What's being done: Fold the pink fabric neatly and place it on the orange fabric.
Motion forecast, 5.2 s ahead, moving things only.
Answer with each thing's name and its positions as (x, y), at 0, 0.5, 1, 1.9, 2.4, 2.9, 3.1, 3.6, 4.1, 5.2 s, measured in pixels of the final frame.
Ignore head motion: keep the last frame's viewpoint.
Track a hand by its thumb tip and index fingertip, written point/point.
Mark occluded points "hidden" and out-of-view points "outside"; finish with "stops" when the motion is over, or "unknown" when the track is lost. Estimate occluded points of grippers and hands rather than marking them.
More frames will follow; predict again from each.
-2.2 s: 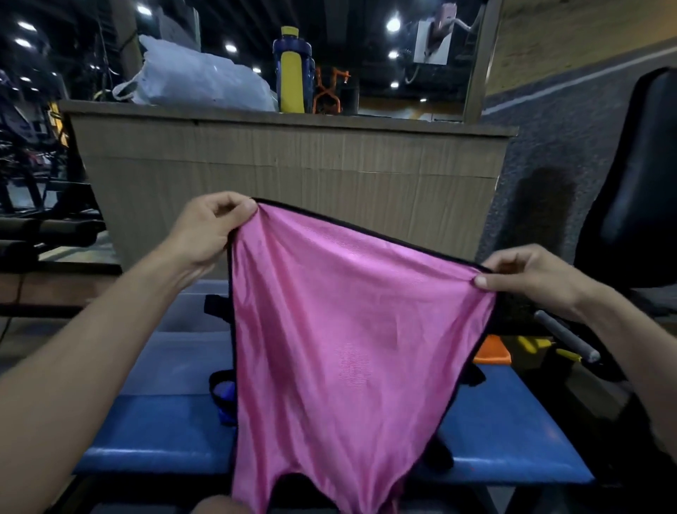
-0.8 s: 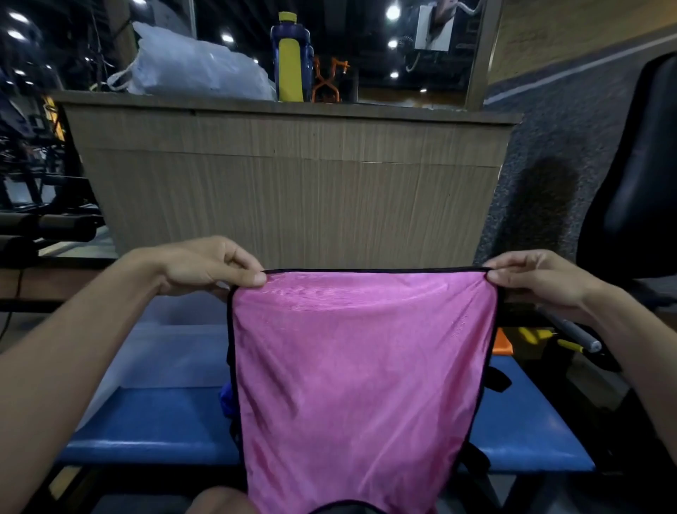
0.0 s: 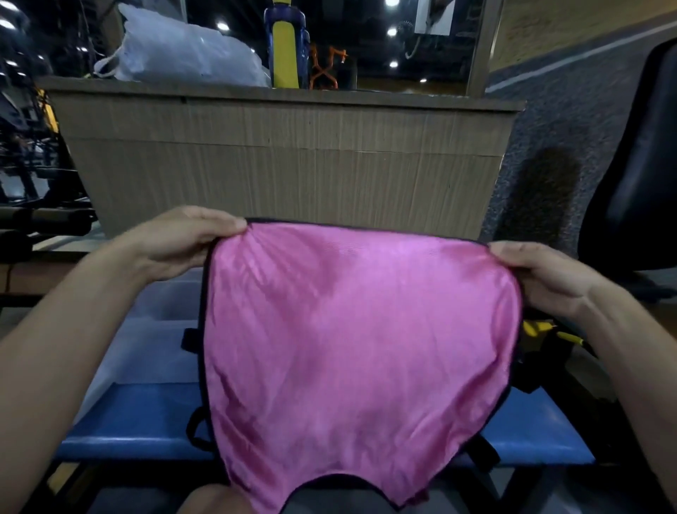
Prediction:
pink fabric vest with black trim: (354, 350) (344, 404) (371, 420) (420, 395) (400, 390) (392, 389) (408, 385) (401, 386) (432, 386) (405, 394)
left hand: (246, 232)/(244, 242) (357, 270)/(352, 276) (354, 261)/(370, 280) (381, 350)/(378, 321) (362, 318)/(343, 302) (350, 262)/(332, 277) (349, 249)/(342, 256) (359, 298)/(347, 284) (356, 305)/(358, 297) (367, 271)/(358, 269)
right hand: (488, 261)/(478, 260) (364, 271)/(366, 274) (362, 279)/(374, 287) (424, 235)/(408, 233) (446, 255)/(435, 249) (453, 261)/(435, 251) (459, 255)/(443, 241) (451, 242)/(435, 231) (450, 245)/(435, 236) (456, 257)/(439, 250)

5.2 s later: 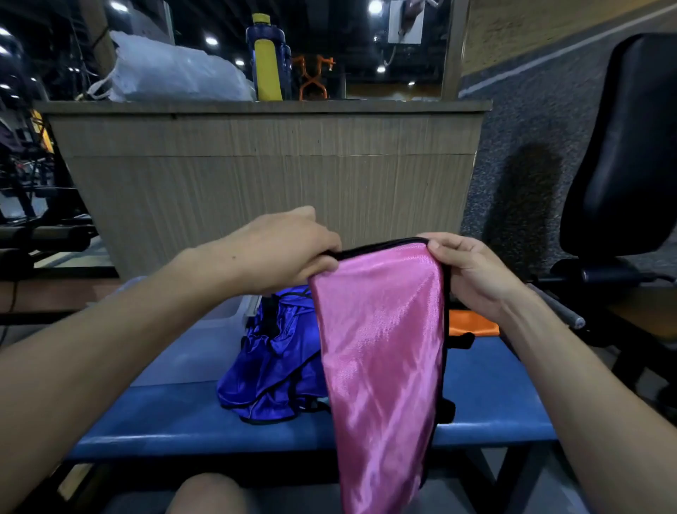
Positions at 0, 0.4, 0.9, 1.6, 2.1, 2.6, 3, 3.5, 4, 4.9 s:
pink fabric vest with black trim: (383, 371) (392, 361) (395, 353) (487, 382) (405, 349) (374, 363) (373, 370) (371, 377) (358, 370) (361, 370)
left hand: (342, 261)/(336, 260) (345, 239)/(335, 254) (364, 202)/(348, 209) (465, 251)/(476, 250) (287, 339)/(287, 347) (329, 354)/(326, 355) (371, 355)/(377, 351) (363, 339)/(366, 328) (390, 412)/(400, 399) (452, 366)/(450, 363)
right hand: (426, 246)/(410, 241) (441, 234)/(430, 225) (449, 232)/(440, 221) (526, 272)/(517, 263) (303, 299)/(299, 297) (377, 321)/(376, 322) (449, 364)/(440, 363) (484, 341)/(495, 343) (489, 338)/(489, 340) (493, 351)/(504, 361)

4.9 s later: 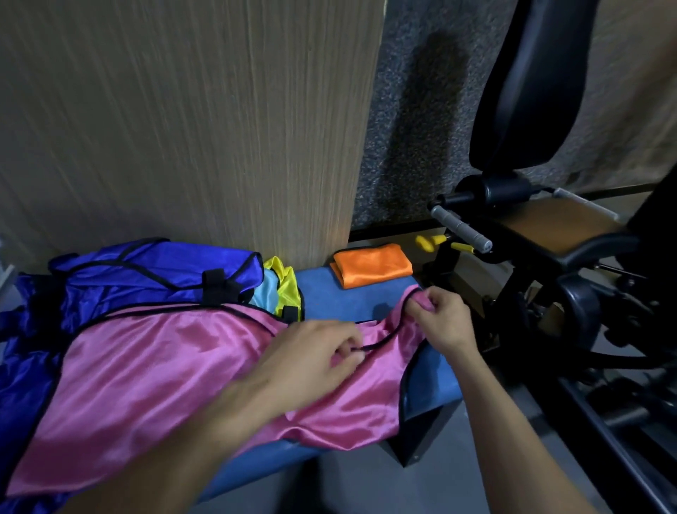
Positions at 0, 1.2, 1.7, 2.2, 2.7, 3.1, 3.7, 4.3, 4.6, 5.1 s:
pink fabric vest with black trim: (227, 376) (245, 352) (238, 348) (233, 348) (231, 351) (230, 354) (222, 360) stops
left hand: (362, 352)/(360, 345) (406, 250)/(401, 269) (401, 260)/(408, 257) (404, 318)/(395, 320) (393, 307)/(389, 305) (402, 289)/(400, 285) (414, 282)/(405, 275) (391, 272)/(390, 290) (394, 271)/(378, 291) (398, 269)/(398, 279)
right hand: (411, 305)/(425, 318) (425, 287)/(427, 306) (442, 293)/(435, 303) (419, 307)/(424, 316) (422, 293)/(428, 301) (415, 305)/(431, 304) (430, 299)/(411, 281) (443, 300)/(416, 305) (412, 296)/(417, 309) (413, 299)/(412, 298)

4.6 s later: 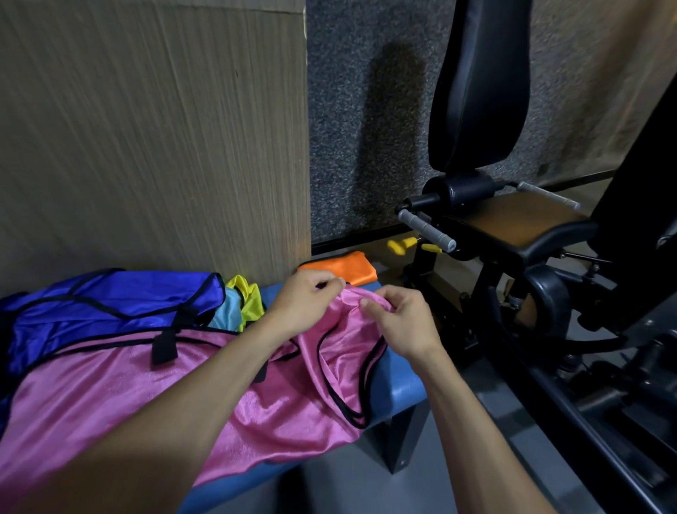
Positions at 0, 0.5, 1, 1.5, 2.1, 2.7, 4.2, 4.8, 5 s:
pink fabric vest with black trim: (175, 387) (174, 387) (208, 405) (183, 390) (194, 395) (204, 413) (227, 407) (208, 406) (207, 408)
left hand: (343, 279)/(326, 301) (346, 278)/(345, 287) (348, 289)/(356, 278) (372, 284)/(375, 280) (394, 339)/(395, 337) (394, 434)/(398, 399) (200, 338)/(204, 317) (303, 369)/(309, 367) (331, 362)/(334, 348)
right hand: (362, 303)/(367, 315) (363, 306)/(361, 305) (372, 297)/(368, 304) (382, 291)/(377, 295) (389, 298)/(385, 301) (401, 294)/(395, 297) (384, 302)/(388, 320) (399, 303)/(400, 309) (401, 306)/(401, 314)

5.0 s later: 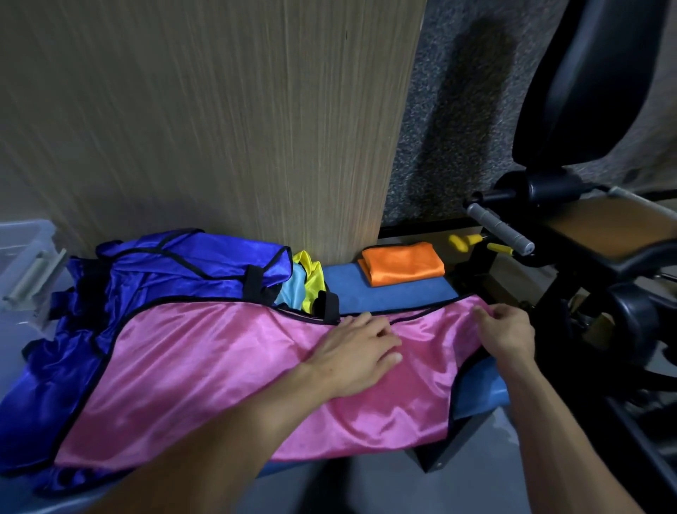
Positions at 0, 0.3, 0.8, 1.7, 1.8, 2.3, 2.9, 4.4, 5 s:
pink fabric vest with black trim: (270, 376) (269, 374) (297, 381) (208, 396) (211, 398) (233, 388) (230, 378) (232, 377) (281, 379)
left hand: (399, 354)/(400, 340) (392, 360)/(401, 327) (339, 338)/(343, 338) (149, 308)/(172, 319) (158, 313)/(170, 324) (154, 297)/(136, 341) (140, 288)/(133, 308) (207, 372)/(204, 318) (287, 370)/(293, 324)
right hand: (477, 307)/(475, 315) (477, 309)/(475, 315) (469, 281)/(467, 291) (135, 356)/(130, 329) (171, 350)/(156, 325) (269, 319)/(269, 314) (281, 302)/(290, 301) (285, 296)/(297, 310) (329, 302)/(343, 311)

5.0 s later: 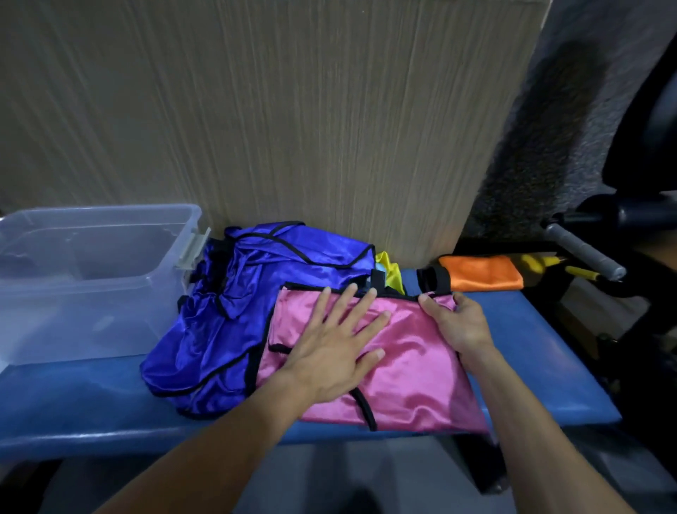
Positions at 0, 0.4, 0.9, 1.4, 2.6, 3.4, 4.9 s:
pink fabric vest with black trim: (370, 358) (465, 384) (467, 386) (414, 385) (409, 370) (407, 368) (437, 338)
left hand: (381, 349)/(385, 311) (468, 375)/(467, 338) (438, 373)/(442, 337) (396, 318)/(392, 341) (374, 328)/(368, 338) (398, 462)/(413, 402) (407, 289)/(406, 293)
right hand: (417, 297)/(429, 307) (504, 331)/(517, 354) (529, 352)/(527, 351) (403, 334)/(402, 320) (464, 441)/(458, 425) (446, 468)/(432, 415) (489, 344)/(498, 331)

